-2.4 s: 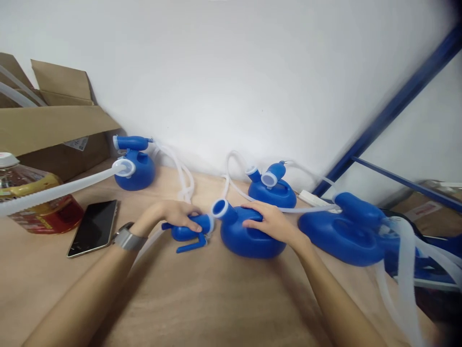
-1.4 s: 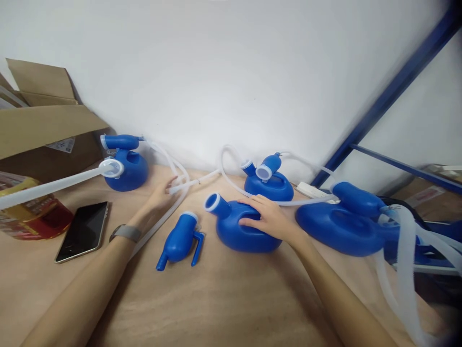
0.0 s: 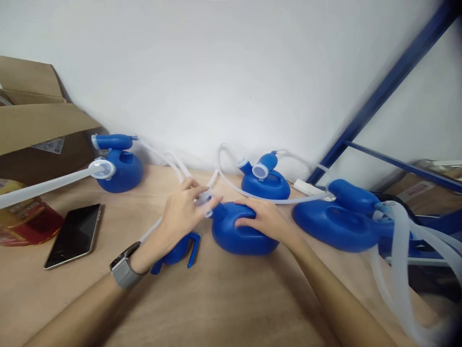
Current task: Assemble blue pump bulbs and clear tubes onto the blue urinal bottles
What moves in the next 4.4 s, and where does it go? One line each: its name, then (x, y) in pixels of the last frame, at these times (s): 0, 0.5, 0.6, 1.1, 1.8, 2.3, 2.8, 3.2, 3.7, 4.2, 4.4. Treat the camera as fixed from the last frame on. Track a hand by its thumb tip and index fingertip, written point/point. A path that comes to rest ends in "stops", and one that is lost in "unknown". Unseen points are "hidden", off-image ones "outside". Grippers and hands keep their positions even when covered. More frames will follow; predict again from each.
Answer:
blue urinal bottle: (244, 230) (242, 244) (242, 244) (243, 247) (245, 246) (253, 257) (253, 255) (253, 254) (252, 254) (252, 254) (257, 246)
clear tube with cap: (175, 162) (182, 159) (181, 159) (185, 169) (186, 166) (190, 169) (188, 169) (189, 170) (188, 172) (187, 166) (181, 156)
left hand: (218, 197)/(213, 192) (223, 208)/(213, 188) (224, 209)/(214, 188) (224, 210)/(219, 189) (219, 220)/(223, 194) (230, 214)/(225, 198) (224, 205)/(226, 198) (226, 207)/(225, 198) (230, 211)/(225, 197) (227, 214)/(226, 195) (203, 202)/(206, 182)
right hand: (233, 221)/(231, 203) (228, 228)/(224, 206) (230, 226)/(224, 205) (229, 225)/(225, 206) (226, 227)/(227, 207) (231, 213)/(233, 222) (233, 216)/(223, 205) (234, 214)/(226, 214) (232, 214)/(229, 217) (233, 211)/(229, 216) (240, 203)/(238, 208)

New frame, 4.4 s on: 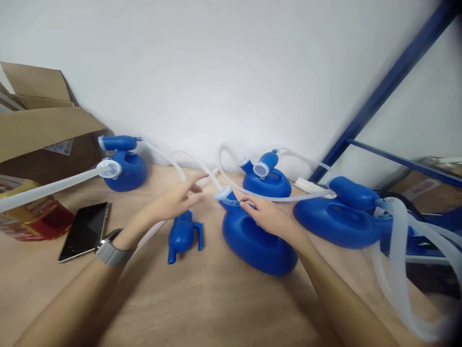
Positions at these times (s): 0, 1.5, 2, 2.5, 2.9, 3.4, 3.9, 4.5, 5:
blue urinal bottle: (258, 240) (264, 226) stops
blue pump bulb with handle: (183, 233) (204, 221) (231, 219) (281, 215) (260, 197) (253, 192) (256, 193) (258, 199) (250, 205)
clear tube with cap: (184, 154) (113, 140) (163, 172) (200, 195) (223, 210) (220, 211) (224, 213) (216, 216) (212, 225)
left hand: (205, 199)/(208, 180) (58, 97)/(90, 96) unknown
right hand: (241, 200)/(239, 206) (197, 235)/(207, 210) unknown

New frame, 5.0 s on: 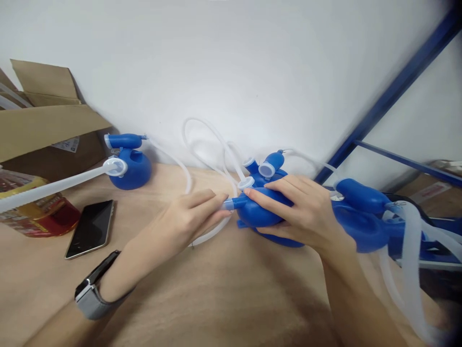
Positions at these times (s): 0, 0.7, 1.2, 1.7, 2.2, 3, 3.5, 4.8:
blue pump bulb with handle: (264, 207) (253, 213) (263, 204) (261, 206) (270, 192) (303, 166) (328, 162) (353, 160)
clear tube with cap: (220, 226) (200, 165) (226, 234) (229, 238) (240, 220) (236, 211) (229, 222) (230, 209)
small wire hose clamp: (192, 244) (192, 244) (192, 244) (192, 244) (192, 244) (225, 221) hidden hidden
left hand: (225, 212)/(225, 211) (236, 218)/(237, 207) (232, 203)/(236, 208) (233, 203)/(228, 218) (223, 196)/(226, 198) (217, 225)/(224, 229) (232, 239)/(241, 206) (231, 220)/(227, 211)
right hand: (250, 216)/(245, 191) (238, 229)/(236, 193) (251, 210)/(245, 185) (245, 220)/(242, 192) (256, 203)/(255, 173) (284, 177)/(298, 149) (303, 171)/(330, 135) (325, 169)/(354, 141)

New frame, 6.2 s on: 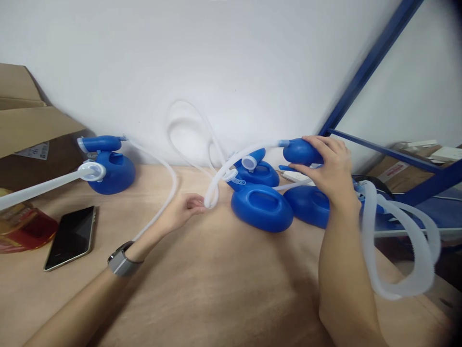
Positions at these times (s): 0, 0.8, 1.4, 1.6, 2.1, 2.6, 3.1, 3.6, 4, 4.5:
blue pump bulb with handle: (305, 152) (311, 149) (253, 168) (251, 175) (246, 178) (242, 171) (228, 149) (213, 157) (215, 157) (220, 152)
clear tube with cap: (211, 200) (210, 201) (201, 235) (197, 239) (197, 240) (201, 238) (218, 227) (222, 229) stops
left hand: (208, 211)/(208, 205) (205, 202)/(205, 200) (208, 188)/(206, 191) (206, 195)/(211, 203) (206, 200)/(209, 201) (209, 195)/(207, 191) (215, 200)/(209, 192) (216, 221)/(215, 216) (211, 217)/(222, 215) (214, 213)/(227, 203)
right hand: (290, 160)/(300, 138) (299, 156)/(309, 134) (252, 177)/(233, 167) (243, 187)/(227, 177) (242, 190)/(222, 187) (230, 190)/(219, 181) (212, 187)/(237, 142) (209, 203)/(223, 148) (209, 201)/(224, 147) (213, 199)/(227, 147)

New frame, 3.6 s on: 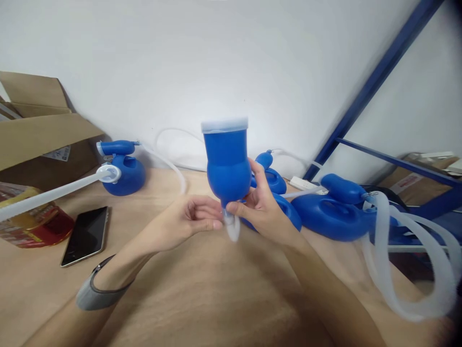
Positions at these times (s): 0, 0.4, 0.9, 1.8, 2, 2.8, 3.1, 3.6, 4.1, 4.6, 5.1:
blue urinal bottle: (278, 214) (278, 214) (278, 214) (278, 214) (278, 214) (278, 214) (278, 214) (278, 214) (278, 214) (278, 214) (247, 223)
blue pump bulb with handle: (227, 164) (230, 164) (233, 160) (232, 163) (234, 161) (199, 172) (201, 171) (199, 175) (195, 168) (199, 160) (222, 169)
clear tube with cap: (234, 234) (232, 234) (235, 233) (228, 234) (230, 234) (239, 231) (240, 230) (244, 230) (238, 231) (215, 232) (198, 246)
small wire hose clamp: hidden hidden hidden (221, 216) (223, 214) (220, 206) (219, 204) (217, 201) (215, 198) hidden hidden
left hand: (228, 226)/(227, 221) (223, 221)/(233, 220) (226, 218)/(238, 209) (225, 221)/(220, 232) (227, 218)/(221, 228) (227, 210)/(225, 222) (223, 208)/(223, 219) (222, 202)/(215, 214) (220, 199)/(214, 213) (204, 180)/(205, 186) (214, 190)/(212, 191)
right hand: (224, 208)/(236, 156) (224, 206)/(236, 155) (228, 204)/(239, 155) (223, 203)/(236, 157) (224, 199)/(238, 156) (218, 210)/(216, 178) (218, 206)/(212, 198) (222, 204)/(209, 190) (221, 206)/(210, 190) (225, 222)/(209, 201) (253, 215)/(264, 215)

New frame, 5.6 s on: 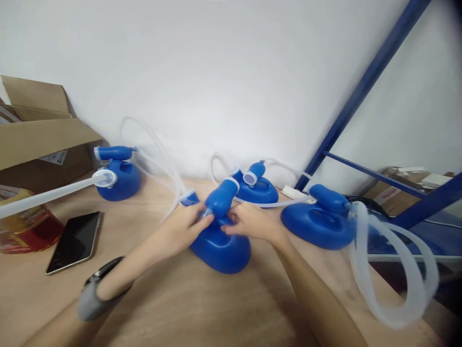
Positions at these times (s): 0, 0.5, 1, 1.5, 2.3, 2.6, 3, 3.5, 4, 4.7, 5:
blue urinal bottle: (219, 244) (202, 212) (195, 185) (191, 177) stops
blue pump bulb with handle: (222, 198) (187, 157) stops
clear tube with cap: (170, 212) (172, 185) stops
blue urinal bottle: (258, 192) (258, 192) (256, 192) (261, 178) (237, 239) (230, 245) (229, 245) (233, 240) stops
blue pump bulb with handle: (256, 172) (256, 172) (256, 171) (276, 155) (225, 202) (223, 201) (221, 203) (225, 198) (225, 198) (226, 200) (222, 204)
clear tube with cap: (245, 202) (245, 202) (245, 202) (334, 142) (303, 194) (301, 198) (305, 204) stops
clear round lid: (250, 178) (250, 178) (250, 178) (257, 163) (204, 203) (201, 202) (197, 204) (192, 207) (192, 221) (192, 221) hidden
translucent white ring: hidden hidden hidden hidden hidden hidden hidden (208, 195) (208, 195) (197, 218) hidden
left hand: (215, 216)/(207, 226) (216, 228)/(215, 202) (190, 195)/(197, 183) (199, 197)/(204, 183) (215, 206)/(223, 190) (213, 190)/(213, 193) (203, 203)/(203, 199) (199, 209)/(197, 205) (214, 203)/(207, 205) (195, 225)/(199, 214) (223, 217)/(224, 184)
right hand: (223, 229)/(236, 227) (220, 193)/(218, 190) (244, 189)/(265, 169) (255, 168)/(289, 144) (221, 217)/(229, 188) (219, 217)/(228, 191) (218, 213)/(227, 192) (225, 209)/(233, 188) (226, 210)/(231, 187) (227, 215)/(231, 187) (222, 222)/(227, 189)

